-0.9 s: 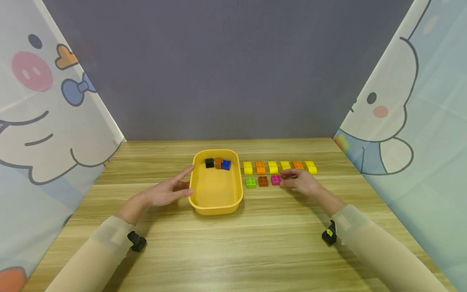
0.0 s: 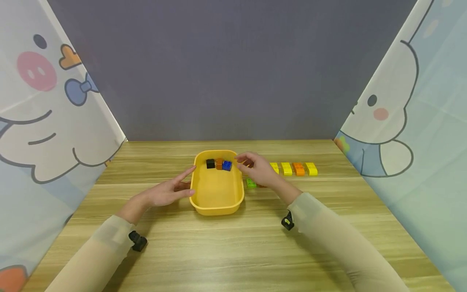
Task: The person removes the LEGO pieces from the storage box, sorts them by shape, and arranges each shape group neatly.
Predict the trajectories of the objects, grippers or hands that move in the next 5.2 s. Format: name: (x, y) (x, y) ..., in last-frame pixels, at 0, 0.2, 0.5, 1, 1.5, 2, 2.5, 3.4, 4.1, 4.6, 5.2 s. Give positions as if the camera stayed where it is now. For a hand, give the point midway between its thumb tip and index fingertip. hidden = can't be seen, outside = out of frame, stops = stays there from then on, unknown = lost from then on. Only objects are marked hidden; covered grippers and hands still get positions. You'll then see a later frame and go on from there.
brown square LEGO brick: (219, 164) (219, 164) (219, 164) (219, 164) (214, 175) (211, 180) (210, 184) (209, 176) (253, 166) (284, 170) (292, 179)
blue square LEGO brick: (227, 165) (227, 165) (227, 165) (223, 169) (220, 171) stops
right hand: (235, 164) (220, 160) (212, 159) (215, 165) (209, 178) (208, 183) (209, 186) (207, 178) (254, 167) (288, 171) (295, 180)

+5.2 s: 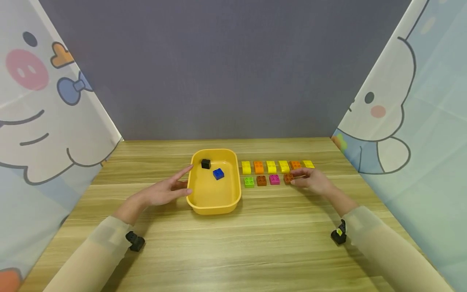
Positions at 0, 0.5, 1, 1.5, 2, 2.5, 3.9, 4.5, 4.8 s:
blue square LEGO brick: (218, 174) (218, 174) (218, 174) (218, 174) (218, 174) (218, 174) (216, 176) (220, 166) (236, 163)
right hand: (293, 179) (292, 179) (293, 178) (290, 167) (246, 167) (216, 165) (213, 177) (218, 168) (235, 165)

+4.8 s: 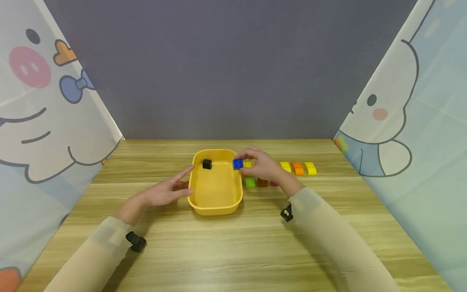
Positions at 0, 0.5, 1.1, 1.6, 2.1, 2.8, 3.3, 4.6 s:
blue square LEGO brick: (238, 164) (268, 168) (298, 169) (303, 178) stops
right hand: (237, 166) (269, 170) (302, 170) (308, 178) (308, 181) (308, 180) (310, 178) (213, 160)

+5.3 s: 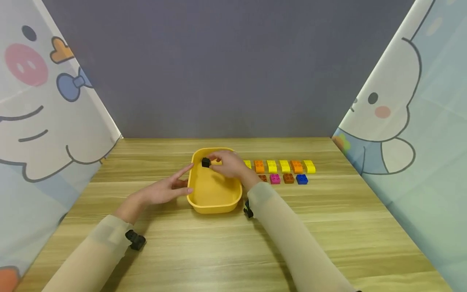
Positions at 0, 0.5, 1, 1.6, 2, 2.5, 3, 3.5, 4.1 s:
black square LEGO brick: (206, 162) (205, 165) (207, 170) (208, 176) (207, 169) (231, 165) (271, 166) (312, 169) (317, 179)
right hand: (205, 163) (206, 170) (206, 172) (207, 179) (206, 173) (232, 170) (273, 168) (316, 171) (322, 180)

